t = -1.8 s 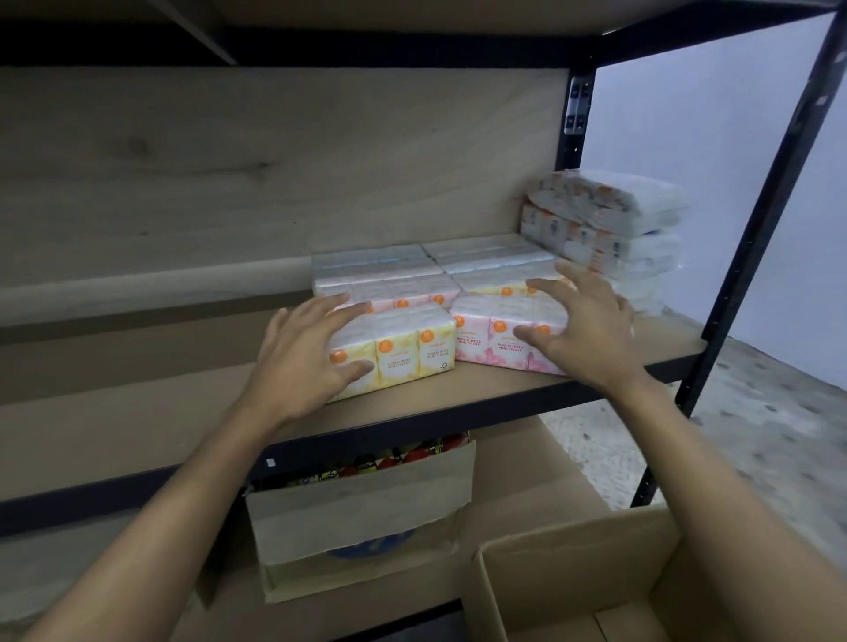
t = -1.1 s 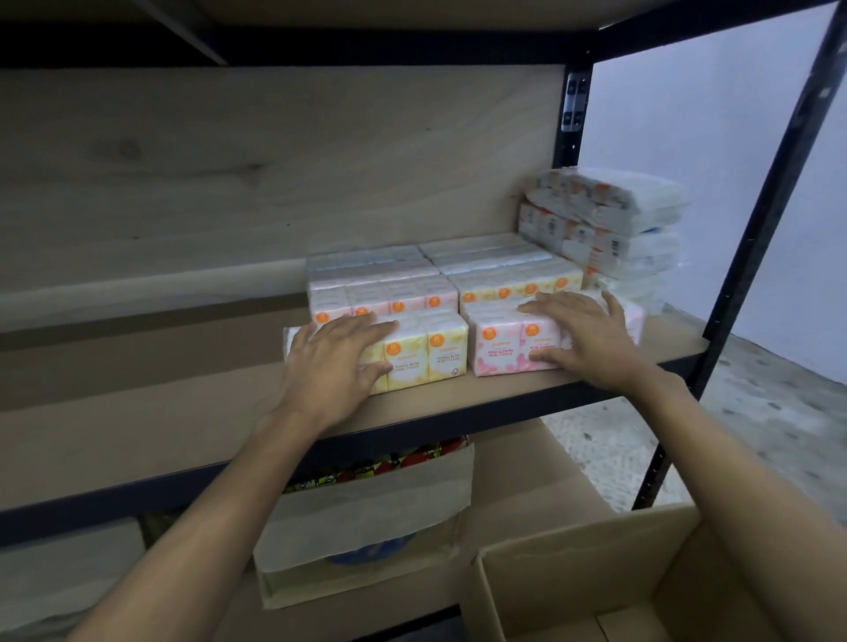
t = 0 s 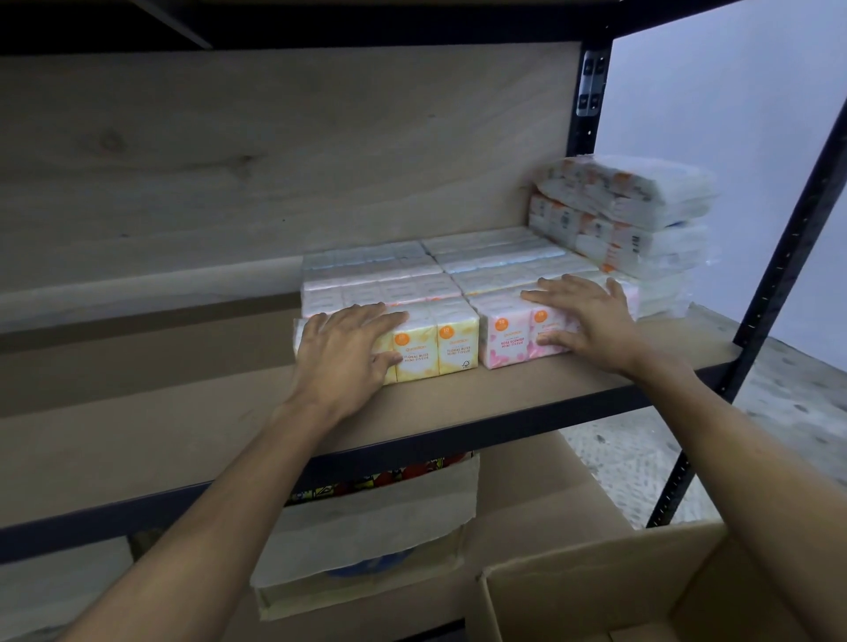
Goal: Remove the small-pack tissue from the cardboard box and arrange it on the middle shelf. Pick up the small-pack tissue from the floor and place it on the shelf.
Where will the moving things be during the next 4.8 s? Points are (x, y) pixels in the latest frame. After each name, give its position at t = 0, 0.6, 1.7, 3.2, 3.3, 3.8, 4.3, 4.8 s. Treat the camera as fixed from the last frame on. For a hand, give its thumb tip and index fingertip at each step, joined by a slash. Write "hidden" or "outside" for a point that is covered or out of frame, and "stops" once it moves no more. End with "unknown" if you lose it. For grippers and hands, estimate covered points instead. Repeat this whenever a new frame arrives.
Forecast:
yellow tissue multipack: (389, 343) (399, 339) (397, 339) (418, 336) stops
left hand: (398, 348)/(399, 304) (407, 343)/(408, 303) (405, 347)/(407, 299) outside/(258, 583) outside/(266, 611) outside outside outside
right hand: (537, 337)/(525, 288) (540, 333)/(531, 284) (537, 335)/(528, 283) outside/(277, 605) outside/(285, 632) outside outside outside

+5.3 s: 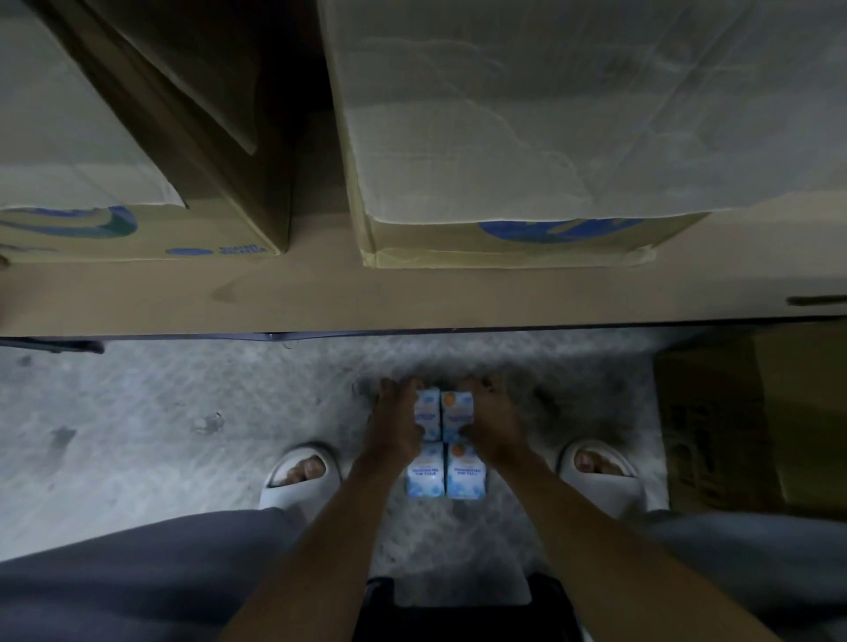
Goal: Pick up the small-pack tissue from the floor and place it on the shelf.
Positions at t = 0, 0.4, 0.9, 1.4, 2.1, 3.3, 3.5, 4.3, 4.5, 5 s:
pair of small blue tissue packs: (441, 414) (441, 399) (446, 399) (492, 499) hidden hidden hidden hidden hidden hidden
left hand: (416, 427)/(418, 385) (416, 412)/(422, 381) (421, 406)/(420, 358) (378, 493)/(347, 315) unknown
right hand: (459, 406)/(458, 400) (460, 406)/(458, 380) (474, 426)/(473, 360) (599, 517)/(656, 270) unknown

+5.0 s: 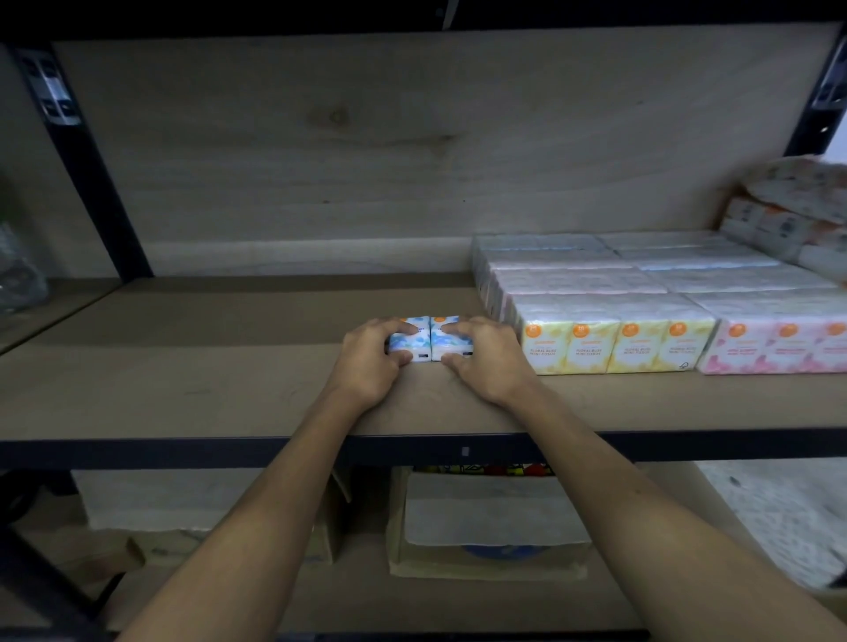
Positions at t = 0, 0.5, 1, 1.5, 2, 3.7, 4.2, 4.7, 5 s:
left hand: (408, 352)/(415, 329) (408, 353)/(413, 327) (410, 366)/(411, 332) (424, 463)/(425, 424) outside/(435, 615) outside outside outside (430, 629)/(421, 562)
right hand: (442, 352)/(446, 320) (443, 353)/(445, 320) (449, 372)/(453, 329) (469, 467)/(459, 427) outside/(465, 625) outside outside outside/(474, 630) (489, 613)/(487, 553)

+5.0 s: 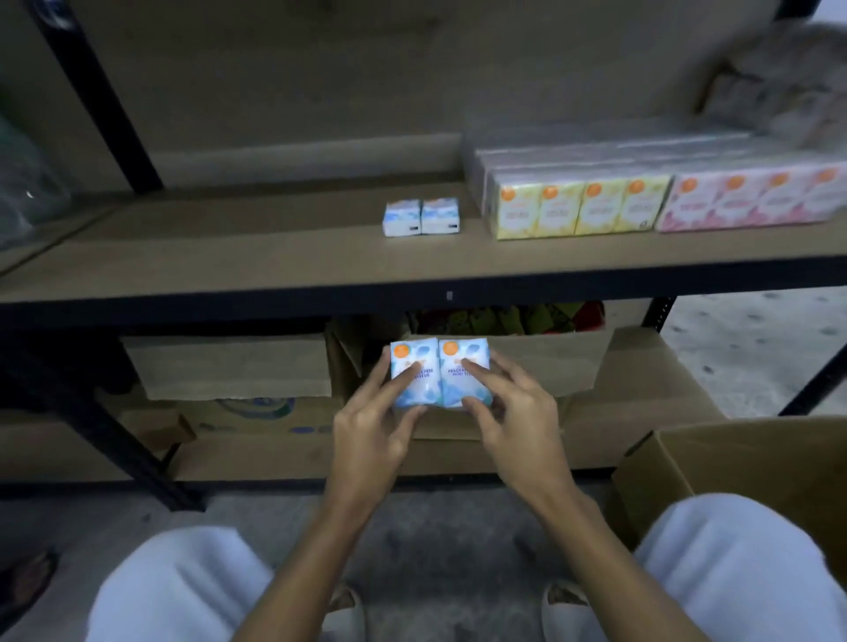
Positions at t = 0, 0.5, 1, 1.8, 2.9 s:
pair of small blue tissue packs: (439, 372) (411, 212) (413, 215) (413, 204) (415, 202)
left hand: (422, 411)/(413, 364) (407, 257)/(400, 225) (408, 259)/(400, 231) (411, 253)/(405, 222) (409, 254)/(403, 220)
right hand: (466, 399)/(465, 360) (446, 252)/(446, 225) (432, 256)/(439, 223) (432, 244)/(430, 226) (432, 243)/(428, 223)

